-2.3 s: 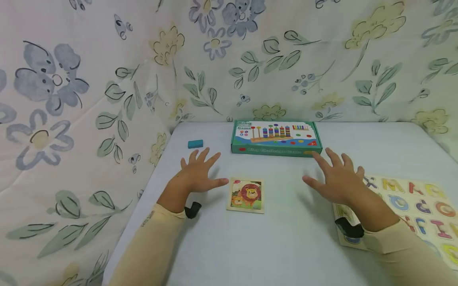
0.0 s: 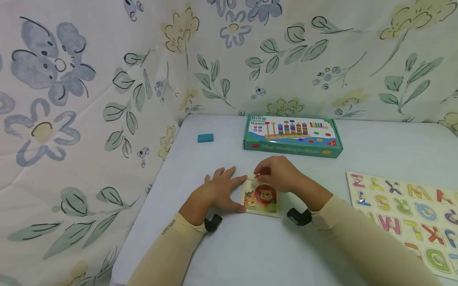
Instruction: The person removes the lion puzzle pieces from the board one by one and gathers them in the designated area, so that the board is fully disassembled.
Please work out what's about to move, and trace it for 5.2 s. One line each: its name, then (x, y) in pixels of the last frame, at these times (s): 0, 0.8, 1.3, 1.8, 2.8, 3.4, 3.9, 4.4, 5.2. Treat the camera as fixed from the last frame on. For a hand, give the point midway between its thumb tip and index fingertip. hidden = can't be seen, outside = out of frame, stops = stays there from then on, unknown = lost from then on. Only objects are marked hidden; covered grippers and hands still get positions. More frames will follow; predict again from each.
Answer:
puzzle corner piece with pink patch: (256, 178) (288, 186) hidden hidden (289, 186) stops
puzzle piece with top of mane: (262, 188) (262, 188) (262, 186) (260, 182) (304, 188) hidden hidden hidden (306, 188)
puzzle corner piece with dark foliage: (271, 189) (271, 189) (271, 189) (271, 189) (271, 189) (271, 187) (271, 187) (288, 184) (323, 191)
right hand: (256, 178) (284, 183) (256, 190) (255, 185) (302, 187) (268, 191) (266, 192) (287, 180) (318, 187)

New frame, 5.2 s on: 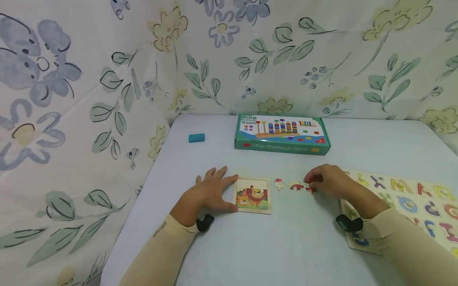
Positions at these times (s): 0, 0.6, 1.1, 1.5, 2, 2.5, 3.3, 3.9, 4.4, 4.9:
puzzle edge piece with bushes: (243, 193) (243, 193) (242, 191) (242, 189) (246, 186) (277, 194) hidden hidden (278, 199) (278, 199)
puzzle center piece with red mane: (253, 194) (253, 194) (253, 194) (253, 194) (253, 194) (253, 194) (253, 194) (251, 190) (283, 194) (296, 200)
right hand: (308, 184) (245, 191) (236, 195) (237, 192) (242, 187) (275, 195) (258, 192) (249, 194) (281, 196) (292, 202)

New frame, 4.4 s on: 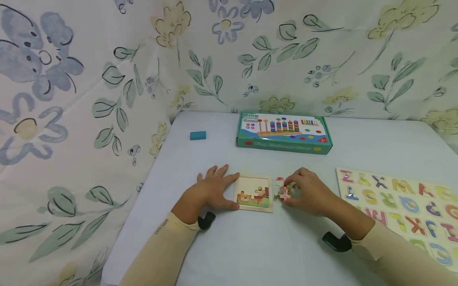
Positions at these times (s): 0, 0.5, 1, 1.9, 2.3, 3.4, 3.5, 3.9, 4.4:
puzzle center piece with red mane: (285, 193) (297, 199) hidden hidden (296, 197) stops
puzzle edge piece with lion cheek: (264, 193) (264, 193) (265, 191) (272, 187) (309, 194) hidden hidden (312, 200) (312, 200)
right hand: (283, 195) (294, 201) (265, 195) (273, 188) (308, 196) (276, 193) (264, 194) (241, 199) (241, 199)

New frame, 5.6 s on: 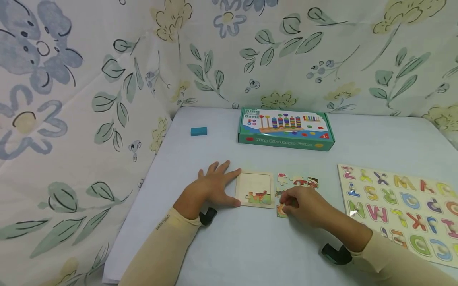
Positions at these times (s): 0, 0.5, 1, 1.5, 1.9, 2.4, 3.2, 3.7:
puzzle edge piece with lion legs: (254, 198) (254, 198) (254, 198) (257, 196) (290, 197) (300, 214) hidden hidden
right hand: (282, 209) (262, 201) (250, 205) (255, 197) (290, 200) (300, 215) (266, 201) (265, 198)

